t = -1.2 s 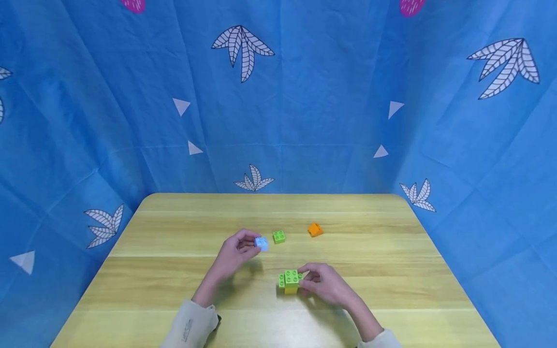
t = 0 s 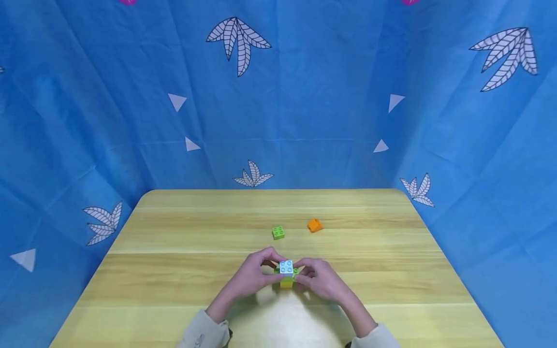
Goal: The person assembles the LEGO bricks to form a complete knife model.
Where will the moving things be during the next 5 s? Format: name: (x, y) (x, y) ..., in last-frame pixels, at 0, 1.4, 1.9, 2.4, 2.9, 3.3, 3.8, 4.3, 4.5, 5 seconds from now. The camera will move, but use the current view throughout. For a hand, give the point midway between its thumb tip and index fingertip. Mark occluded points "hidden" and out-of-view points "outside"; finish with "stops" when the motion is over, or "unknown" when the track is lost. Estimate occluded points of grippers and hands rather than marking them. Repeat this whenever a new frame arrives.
left hand: (288, 270) (288, 272) (287, 272) (289, 272) (289, 273) (289, 273) (280, 243) (280, 229) stops

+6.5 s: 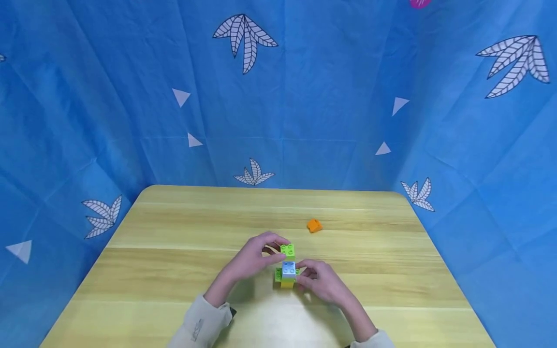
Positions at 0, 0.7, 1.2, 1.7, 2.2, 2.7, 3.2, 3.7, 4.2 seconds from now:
lime green square brick: (287, 251) (288, 264) (289, 264) (289, 265) (289, 265) (289, 265) stops
left hand: (291, 249) (292, 262) stops

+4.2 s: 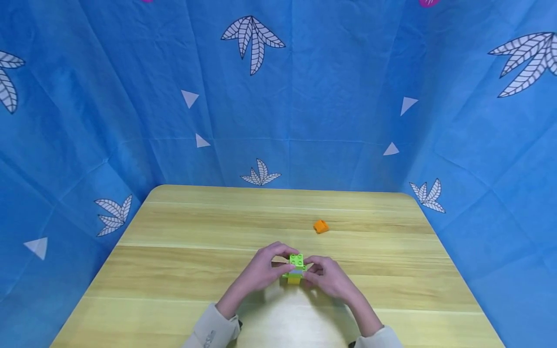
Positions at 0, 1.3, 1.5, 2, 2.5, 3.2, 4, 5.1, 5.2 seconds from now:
orange curved brick: (321, 226) (321, 226) (321, 226) (321, 226) (321, 226) (318, 228) (318, 229) (316, 237) (316, 237)
left hand: (300, 260) (292, 270) stops
right hand: (305, 268) (305, 270) (304, 270) (314, 253) (328, 225) (321, 226) (322, 229) (316, 235) (316, 236)

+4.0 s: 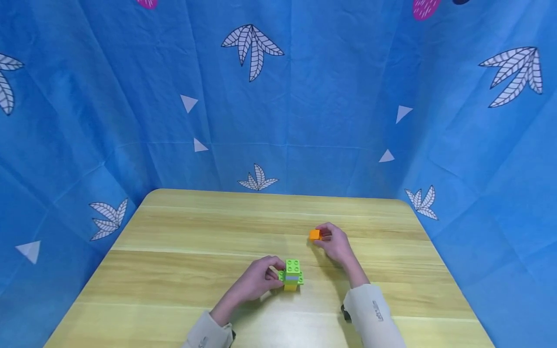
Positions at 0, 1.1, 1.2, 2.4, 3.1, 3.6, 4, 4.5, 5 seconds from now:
orange curved brick: (315, 234) (313, 241) (313, 241) (304, 249) (297, 257) stops
right hand: (318, 234) (313, 240) (313, 241) (304, 248) (297, 257) stops

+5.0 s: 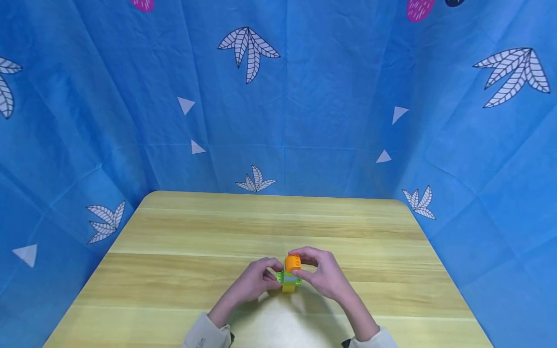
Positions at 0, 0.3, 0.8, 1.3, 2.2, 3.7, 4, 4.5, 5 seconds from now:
right hand: (293, 263) (292, 262) (293, 263) (292, 263) (292, 264) (296, 271) stops

